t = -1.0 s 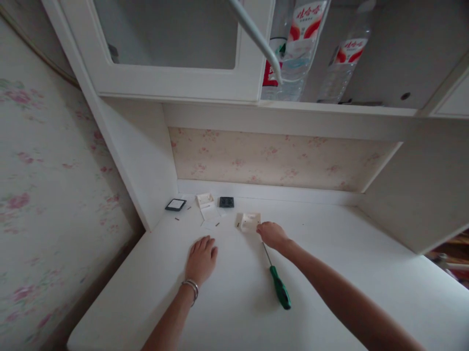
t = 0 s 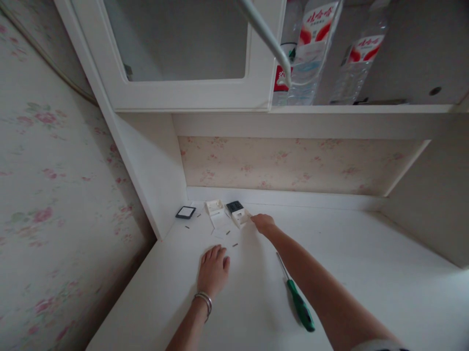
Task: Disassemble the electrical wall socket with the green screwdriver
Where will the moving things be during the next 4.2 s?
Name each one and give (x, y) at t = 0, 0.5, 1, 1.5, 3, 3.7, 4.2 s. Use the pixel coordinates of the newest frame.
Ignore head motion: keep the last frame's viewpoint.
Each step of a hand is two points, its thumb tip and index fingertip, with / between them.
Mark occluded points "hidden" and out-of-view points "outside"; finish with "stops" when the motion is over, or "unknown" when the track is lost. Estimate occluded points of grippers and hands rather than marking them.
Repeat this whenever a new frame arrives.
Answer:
green screwdriver: (295, 292) (295, 292) (295, 292) (295, 292) (290, 294) (194, 282) (179, 285)
left hand: (226, 259)/(227, 250) (228, 261)/(231, 252) (252, 260)/(251, 252) (251, 258)/(251, 258) (284, 292)/(277, 307) (200, 293)/(194, 286) (185, 292)/(178, 284)
right hand: (253, 226)/(254, 222) (263, 230)/(259, 221) (311, 300)/(303, 297) (315, 301)/(305, 298) (297, 310)/(292, 293) (308, 319)/(306, 334) (309, 323)/(304, 335)

